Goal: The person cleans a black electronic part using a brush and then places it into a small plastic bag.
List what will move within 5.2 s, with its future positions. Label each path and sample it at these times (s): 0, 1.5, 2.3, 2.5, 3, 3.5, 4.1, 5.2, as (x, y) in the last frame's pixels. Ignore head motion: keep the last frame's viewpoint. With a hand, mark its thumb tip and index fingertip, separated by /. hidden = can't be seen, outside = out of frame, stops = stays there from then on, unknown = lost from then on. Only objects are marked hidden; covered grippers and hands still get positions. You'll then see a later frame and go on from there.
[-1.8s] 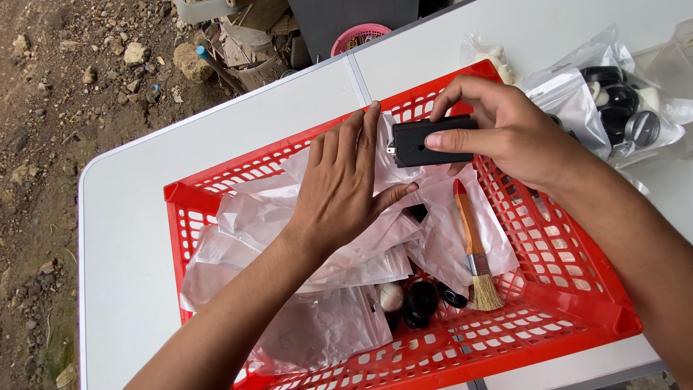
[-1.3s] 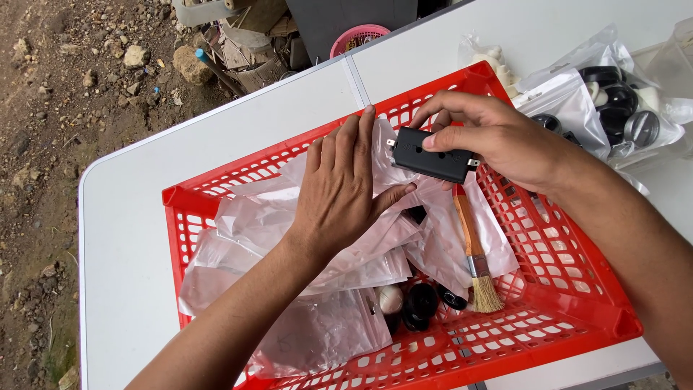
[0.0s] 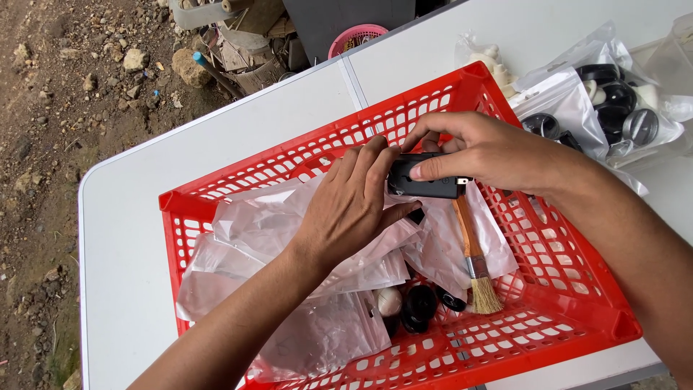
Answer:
small clear and white zip bag: (344, 193) (341, 188) (356, 164) (348, 161) (344, 165) (342, 162) (343, 162) (353, 187)
left hand: (418, 202)/(393, 144) (411, 206)/(389, 137) (393, 181)/(367, 187) (387, 184)/(374, 192) (397, 183)/(383, 190) (399, 180)/(388, 189) (399, 184)/(387, 195) (414, 210)/(399, 147)
right hand: (412, 171)/(397, 155) (417, 195)/(388, 141) (411, 189)/(390, 148) (413, 193)/(394, 148) (418, 191)/(398, 139) (416, 197)/(415, 106) (420, 194)/(396, 148) (414, 199)/(403, 159)

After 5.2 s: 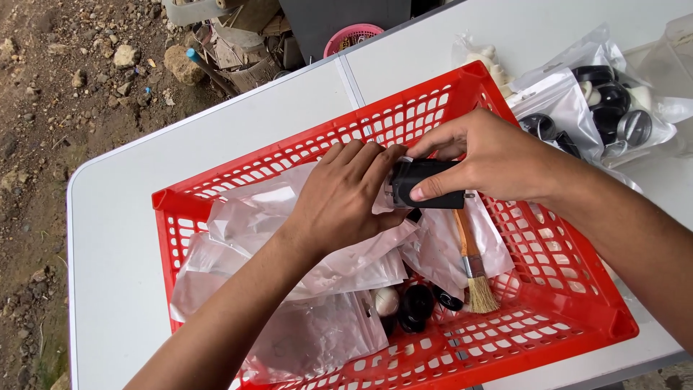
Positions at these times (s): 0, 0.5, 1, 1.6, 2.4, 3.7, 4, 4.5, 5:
black rectangular electronic part: (428, 183) (430, 192) (426, 185) (424, 180) (424, 172) (413, 174) (409, 187) (407, 184) (395, 209)
small clear and white zip bag: (352, 186) (348, 195) (346, 196) (337, 184) (344, 163) (338, 168) (332, 164) (327, 151) (350, 200)
left hand: (412, 210)/(399, 147) (419, 212)/(410, 155) (421, 213)/(403, 149) (417, 208)/(400, 147) (422, 198)/(380, 192) (408, 193)/(389, 203) (408, 206)/(388, 215) (405, 200)/(385, 204) (406, 233)/(389, 188)
right hand: (414, 199)/(402, 159) (413, 211)/(411, 162) (405, 191)/(387, 144) (408, 189)/(393, 145) (402, 176)/(393, 169) (448, 208)/(380, 130) (435, 208)/(377, 162) (427, 198)/(393, 163) (422, 215)/(403, 190)

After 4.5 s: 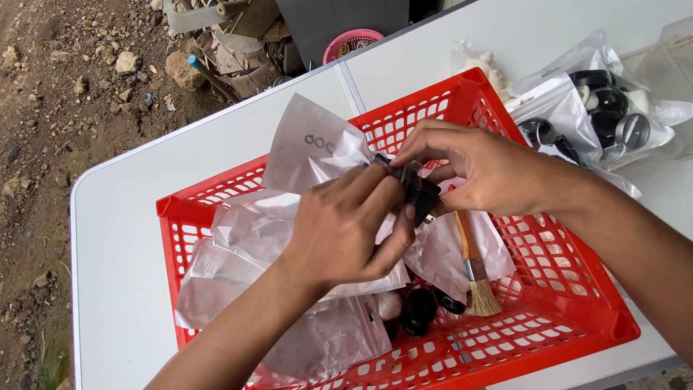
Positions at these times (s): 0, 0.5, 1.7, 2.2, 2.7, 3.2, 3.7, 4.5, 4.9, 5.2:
black rectangular electronic part: (409, 188) (397, 214) (376, 188) (382, 167) (383, 188) (382, 195) (376, 177) (399, 156) (406, 163) (406, 167)
small clear and white zip bag: (330, 157) (352, 205) (387, 184) (387, 163) (390, 181) (389, 182) (375, 158) (395, 136) (406, 139) (408, 143)
left hand: (408, 205)/(388, 209) (408, 237)/(391, 193) (405, 190)/(371, 181) (389, 194)/(391, 172) (395, 181)/(394, 177) (401, 185)/(389, 183) (372, 151)/(374, 126) (398, 206)/(393, 138) (399, 213)/(384, 191) (397, 216)/(376, 196)
right hand: (429, 203)/(395, 168) (424, 219)/(405, 195) (406, 199)/(387, 172) (415, 158)/(402, 141) (414, 176)/(408, 167) (412, 182)/(404, 173) (408, 186)/(397, 109) (425, 162)/(421, 136) (410, 201)/(402, 148) (408, 208)/(406, 175)

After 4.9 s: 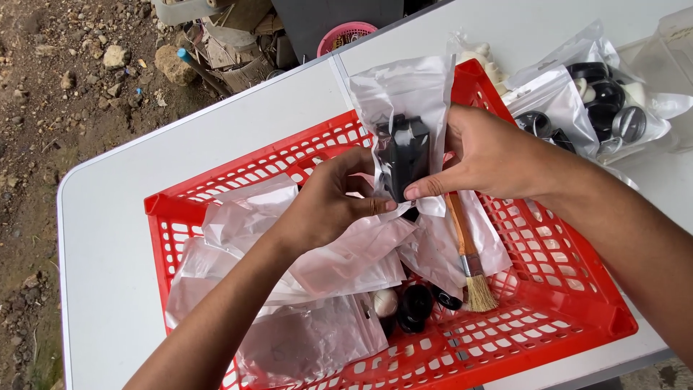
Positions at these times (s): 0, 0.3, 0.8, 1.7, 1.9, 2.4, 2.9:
black rectangular electronic part: (404, 157) (404, 161) (411, 166) (398, 160) (397, 161) (394, 162) (390, 181)
small clear and white zip bag: (404, 132) (405, 136) (410, 143) (396, 139) (391, 139) (390, 143) (384, 161)
left hand: (397, 208)/(382, 186) (394, 212)/(374, 191) (385, 178)/(383, 156) (402, 186)/(404, 152) (404, 183)/(402, 155) (406, 188)/(407, 160) (399, 203)/(401, 175)
right hand: (408, 197)/(400, 142) (406, 203)/(404, 169) (405, 201)/(399, 180) (410, 189)/(399, 136) (410, 193)/(403, 134) (411, 194)/(401, 143) (418, 197)/(408, 163)

